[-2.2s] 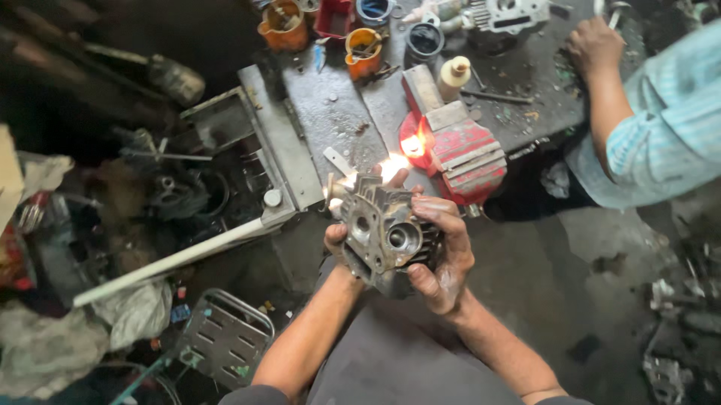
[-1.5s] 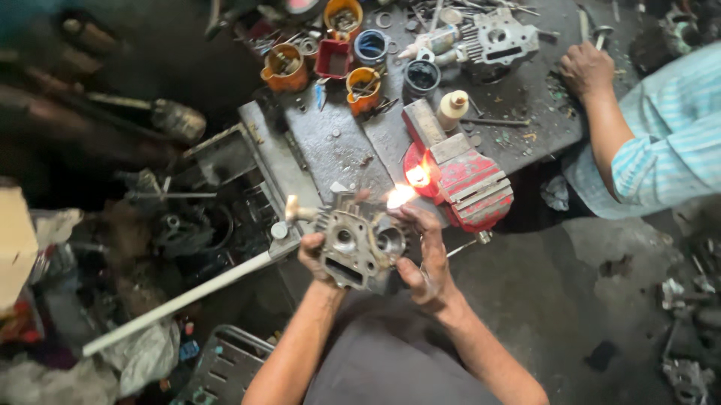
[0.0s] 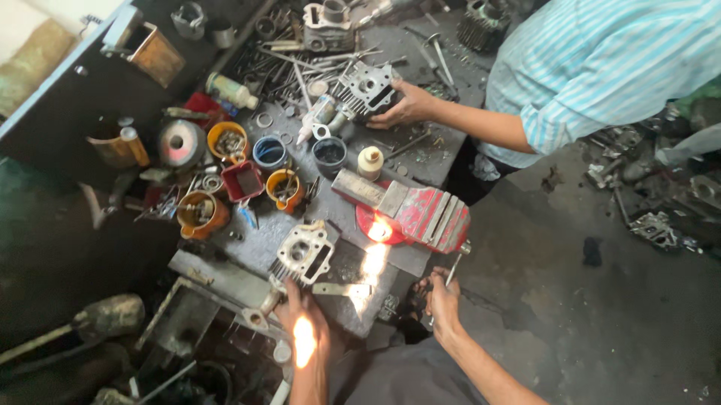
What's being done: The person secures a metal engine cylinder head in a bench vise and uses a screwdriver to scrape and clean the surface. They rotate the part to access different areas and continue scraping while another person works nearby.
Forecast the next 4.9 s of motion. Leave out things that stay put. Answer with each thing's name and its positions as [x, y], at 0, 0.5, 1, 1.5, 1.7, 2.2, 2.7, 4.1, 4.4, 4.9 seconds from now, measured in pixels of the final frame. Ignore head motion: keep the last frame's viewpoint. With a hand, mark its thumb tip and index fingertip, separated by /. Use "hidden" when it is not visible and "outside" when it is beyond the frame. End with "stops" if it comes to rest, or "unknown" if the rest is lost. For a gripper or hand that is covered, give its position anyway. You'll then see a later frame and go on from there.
steel vise handle rod: [447, 281] [447, 280] [449, 277] [463, 250] [468, 240] [481, 214] [498, 201] hidden [447, 267] [447, 267]
left hand: [290, 280]/[283, 272] [399, 284]/[400, 269] [417, 247]/[432, 233] [417, 240]/[433, 230] [418, 234]/[434, 226] [418, 233]/[431, 231] [419, 245]/[436, 228] [422, 249]/[431, 233] [388, 260]/[391, 249] [306, 265]/[276, 249]
right hand: [435, 275]/[435, 270] [427, 287]/[430, 283] [434, 287]/[436, 284] [429, 267]/[433, 270] [429, 244]/[432, 243] [480, 186]/[478, 183] [492, 204]/[486, 204] [434, 286]/[411, 290] [426, 290]/[409, 288] [419, 294]/[411, 297]

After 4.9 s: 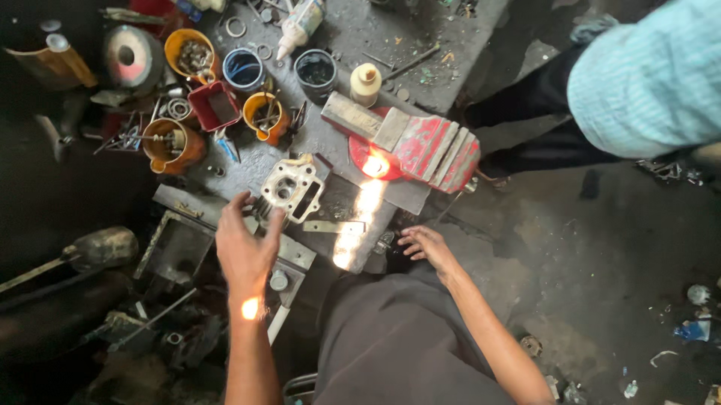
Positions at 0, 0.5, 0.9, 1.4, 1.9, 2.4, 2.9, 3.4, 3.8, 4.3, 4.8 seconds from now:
finned metal cylinder head with curved intake pipe: [291, 191] [290, 196] [316, 214] [370, 257] [383, 251] [392, 205] [399, 167] [449, 132] [470, 107] [506, 85] [496, 120]
left hand: [283, 209]/[247, 191] [284, 215]/[250, 198] [303, 245]/[274, 220] [332, 296]/[327, 234] [279, 218]/[303, 217] [333, 165]/[368, 155] [352, 118]/[379, 121] [406, 60]/[413, 92] [429, 47]/[431, 87] [482, 25]/[437, 68] [498, 43]/[465, 81]
right hand: [414, 231]/[405, 233] [399, 262]/[388, 247] [396, 246]/[382, 224] [407, 285]/[399, 229] [428, 253]/[390, 234] [451, 256]/[402, 273] [466, 223]/[458, 221] [442, 214]/[446, 208] [427, 217]/[424, 223] [428, 212]/[424, 216] [432, 223]/[430, 223]

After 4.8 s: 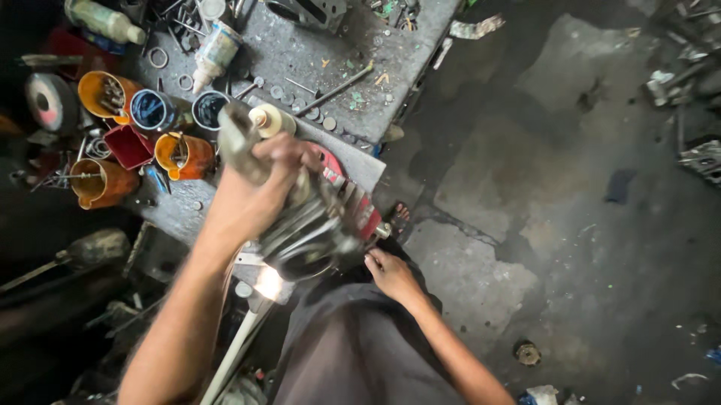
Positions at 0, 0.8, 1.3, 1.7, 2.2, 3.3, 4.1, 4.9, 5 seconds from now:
finned metal cylinder head with curved intake pipe: [306, 225] [303, 239] [313, 234] [323, 219] [329, 232] [325, 235] [308, 218] [285, 228] [285, 229]
steel vise handle rod: hidden [369, 235] [341, 286] [377, 247] [403, 198] [367, 257] [403, 183] hidden hidden
left hand: [291, 145]/[305, 161] [277, 176]/[271, 190] [297, 180]/[289, 177] [304, 156]/[305, 155] [314, 158]/[306, 174] [317, 166]/[308, 167] [309, 155]/[296, 152] [296, 183]/[274, 170] [291, 185]/[273, 164]
right hand: [365, 258]/[369, 255] [348, 254]/[347, 254] [327, 290]/[323, 281] [382, 248]/[389, 226] [418, 190]/[409, 183] [393, 207]/[395, 207] [404, 123]/[408, 110] [367, 188]/[363, 191] [371, 185]/[365, 185]

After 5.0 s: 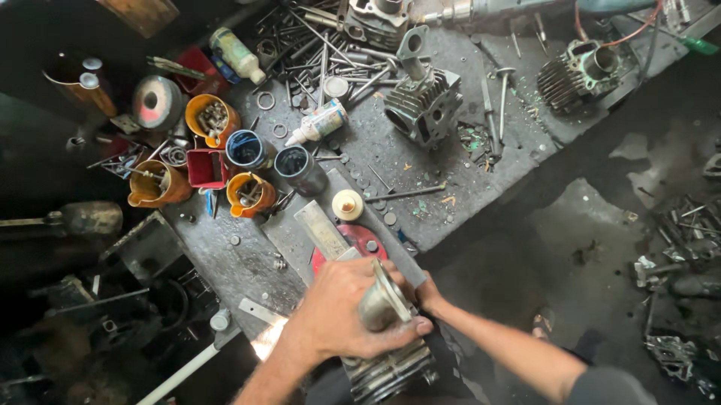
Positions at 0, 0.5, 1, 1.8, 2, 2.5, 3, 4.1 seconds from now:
finned metal cylinder head with curved intake pipe: [385, 358] [386, 325] stops
left hand: [423, 334]/[404, 301] [367, 364]/[378, 347] [408, 296]/[416, 282] [412, 314]/[422, 302] [402, 322]/[414, 310] [397, 313]/[405, 293] [397, 324]/[410, 306] [387, 315]/[393, 305]
right hand: [400, 274]/[394, 272] [436, 317]/[440, 297] [408, 309]/[419, 291] [402, 321]/[400, 309] [402, 313]/[393, 308] [402, 311]/[395, 299] [399, 315]/[398, 302] [394, 321]/[376, 310]

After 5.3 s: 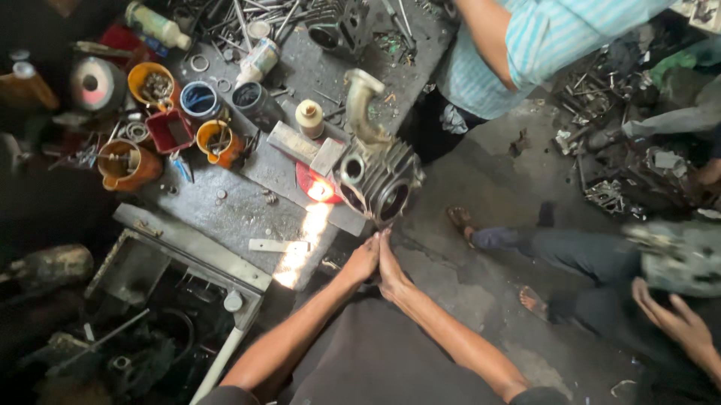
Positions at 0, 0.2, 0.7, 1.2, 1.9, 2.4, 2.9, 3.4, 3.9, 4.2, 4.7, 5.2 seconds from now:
finned metal cylinder head with curved intake pipe: [380, 180] [380, 180] [380, 180] [380, 180] [380, 180] [380, 180] [380, 180] [358, 187] [354, 182] [349, 183] [345, 186] [339, 170]
left hand: [376, 238]/[379, 243] [375, 243]/[377, 244] [290, 218]/[305, 219] [246, 193]/[259, 184] [295, 250]/[296, 234] [271, 256]/[276, 240] [282, 166]/[288, 130] [329, 137]/[359, 127] [327, 127]/[340, 125] [325, 120]/[336, 124] [319, 123]/[329, 124] [324, 118]/[337, 120]
right hand: [386, 236]/[365, 243] [383, 240]/[364, 246] [427, 228]/[430, 223] [412, 228]/[417, 219] [430, 222]/[426, 214] [421, 218]/[420, 207] [424, 198]/[424, 183] [405, 164]/[392, 166] [405, 155]/[390, 161] [405, 157]/[393, 149] [392, 163]/[387, 162] [394, 152]/[385, 154]

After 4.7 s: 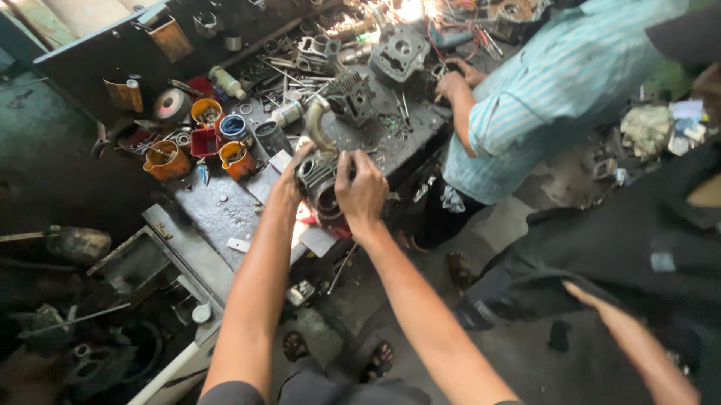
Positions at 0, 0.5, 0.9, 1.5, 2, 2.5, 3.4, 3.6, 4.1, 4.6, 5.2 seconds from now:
finned metal cylinder head with curved intake pipe: [322, 183] [329, 175] [331, 171] [324, 176] [326, 172] [324, 173] [318, 173] [317, 172] [320, 174] [327, 171] [337, 188]
left hand: [320, 140]/[329, 145] [327, 141]/[338, 146] [324, 141]/[336, 146] [313, 141]/[327, 145] [309, 140]/[325, 143] [306, 139]/[322, 141] [294, 142]/[311, 145] [290, 145]/[308, 146] [275, 136]/[293, 132] [315, 120]/[310, 136] [305, 124]/[304, 142]
right hand: [347, 152]/[349, 158] [355, 151]/[354, 159] [352, 149]/[353, 166] [348, 149]/[348, 163] [349, 144]/[350, 160] [350, 142]/[352, 161] [348, 139]/[349, 156] [347, 138]/[349, 155] [348, 140]/[348, 150] [348, 147]/[331, 149] [343, 141]/[333, 150]

